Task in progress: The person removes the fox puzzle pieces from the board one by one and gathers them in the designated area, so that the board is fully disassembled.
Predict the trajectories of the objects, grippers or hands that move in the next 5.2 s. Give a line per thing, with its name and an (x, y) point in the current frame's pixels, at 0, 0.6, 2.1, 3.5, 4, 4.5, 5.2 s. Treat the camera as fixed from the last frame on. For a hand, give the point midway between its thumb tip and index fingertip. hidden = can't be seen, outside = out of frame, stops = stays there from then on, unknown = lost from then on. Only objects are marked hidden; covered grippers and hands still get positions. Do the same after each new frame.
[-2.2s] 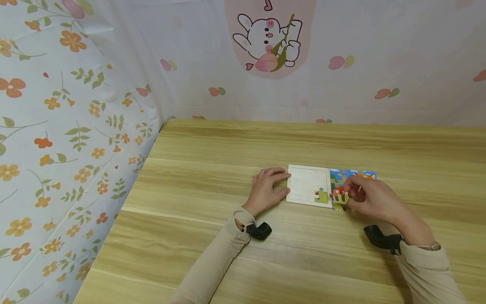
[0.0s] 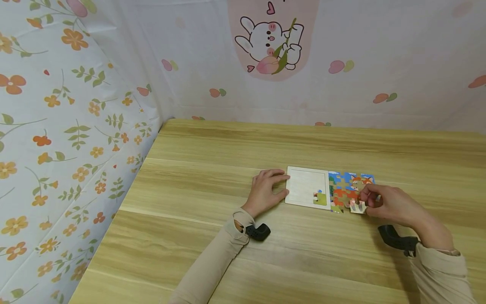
right hand: (369, 207) (367, 208) (366, 207) (326, 202) stops

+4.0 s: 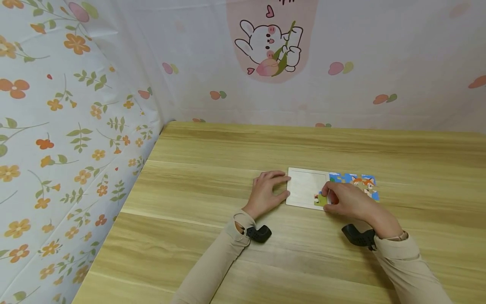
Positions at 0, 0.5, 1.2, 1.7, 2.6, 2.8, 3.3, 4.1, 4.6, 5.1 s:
green corner puzzle piece: (321, 199) (322, 200) (322, 199) (322, 199) (322, 199) (322, 199) (323, 199) (323, 198) (328, 198) (333, 199)
right hand: (327, 203) (328, 204) (328, 203) (328, 204) (328, 203) (328, 203) (328, 203) (330, 202) (335, 201) (341, 201)

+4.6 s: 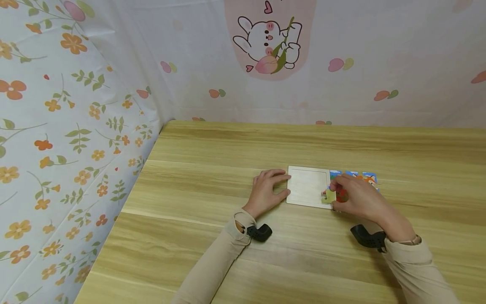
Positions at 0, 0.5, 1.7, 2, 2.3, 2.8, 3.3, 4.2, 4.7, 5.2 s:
green corner puzzle piece: (329, 196) (334, 197) (352, 197) (356, 195) (360, 197) (366, 199) (370, 200) (378, 201) (380, 203) (381, 205)
right hand: (336, 199) (342, 199) (359, 201) (364, 199) (368, 200) (373, 201) (377, 202) (384, 205) stops

